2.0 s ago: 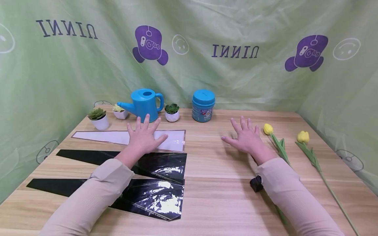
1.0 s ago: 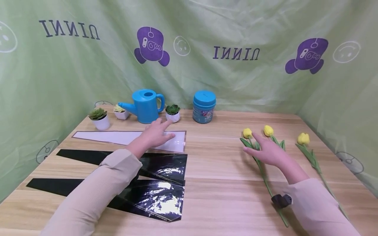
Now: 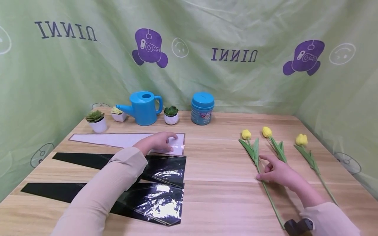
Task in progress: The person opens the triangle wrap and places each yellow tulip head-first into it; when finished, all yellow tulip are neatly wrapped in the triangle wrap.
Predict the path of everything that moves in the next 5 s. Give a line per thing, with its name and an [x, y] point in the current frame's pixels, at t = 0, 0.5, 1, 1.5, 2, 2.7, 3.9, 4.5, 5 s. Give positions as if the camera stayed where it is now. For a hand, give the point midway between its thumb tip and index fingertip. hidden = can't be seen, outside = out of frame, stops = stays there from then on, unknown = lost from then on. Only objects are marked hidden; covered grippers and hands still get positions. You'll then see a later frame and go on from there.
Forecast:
yellow tulip: [258, 168] [260, 168] [259, 157] [253, 136] [244, 131] [235, 130] [225, 128] [211, 131] [196, 135]
left hand: [175, 144] [175, 144] [174, 143] [173, 143] [173, 143] [172, 143] [169, 143] stops
right hand: [259, 167] [260, 168] [261, 155] [257, 136] [248, 130] [239, 129] [226, 128] [210, 131] [190, 139]

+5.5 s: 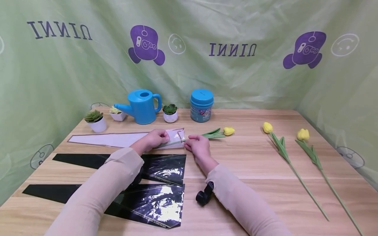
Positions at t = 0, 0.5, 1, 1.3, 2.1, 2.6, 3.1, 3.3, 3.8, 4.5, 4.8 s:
yellow tulip: [192, 139] [191, 139] [191, 139] [192, 139] [191, 140] [185, 139] [182, 137] [181, 137] [176, 139] stops
right hand: [187, 139] [203, 125] [207, 129] [207, 133] [211, 138] [206, 138] [200, 137] [199, 138] [194, 139] [201, 138] [203, 139]

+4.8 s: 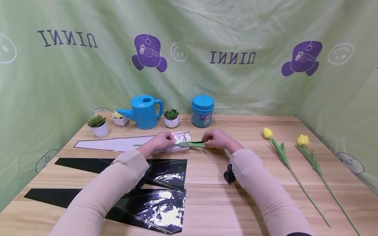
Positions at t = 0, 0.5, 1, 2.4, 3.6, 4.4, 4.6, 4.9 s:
yellow tulip: [175, 144] [174, 142] [171, 142] [166, 143] [158, 144] [153, 143] stops
right hand: [203, 144] [202, 144] [198, 143] [199, 142] [192, 141] stops

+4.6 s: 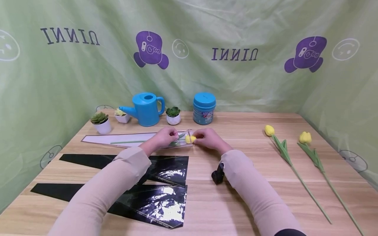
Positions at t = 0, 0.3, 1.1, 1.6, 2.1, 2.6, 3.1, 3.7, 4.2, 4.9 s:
yellow tulip: [155, 141] [154, 140] [146, 139] [142, 139] stops
black triangular flower wrap: [151, 167] [151, 167] [151, 167] [151, 167] [151, 167] [151, 167] [151, 167] [151, 167] [134, 166] [135, 164]
left hand: [177, 138] [178, 139] [177, 135] [177, 135] [174, 136] [173, 145] [166, 168] [170, 169] [172, 172] [174, 170]
right hand: [193, 140] [192, 138] [185, 138] [181, 136] [188, 138] [216, 139] [258, 153] [291, 164] [295, 171] [294, 170]

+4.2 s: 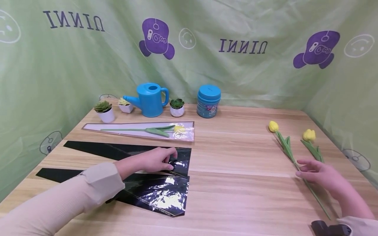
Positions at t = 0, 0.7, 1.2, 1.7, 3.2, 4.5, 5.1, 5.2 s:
yellow tulip: [295, 163] [295, 163] hidden hidden [254, 144] [225, 144] [215, 146] [214, 146]

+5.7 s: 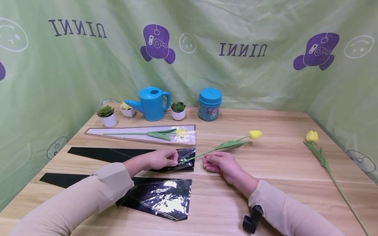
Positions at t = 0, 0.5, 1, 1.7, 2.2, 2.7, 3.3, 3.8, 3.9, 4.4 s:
yellow tulip: [213, 150] [207, 149] [210, 150] [210, 150] [211, 151] [212, 152] [202, 153] [192, 159] [191, 160] [187, 161]
right hand: [206, 159] [211, 154] [222, 142] [224, 142] [226, 145] [228, 145] [219, 150] [207, 155] [206, 156] [201, 156]

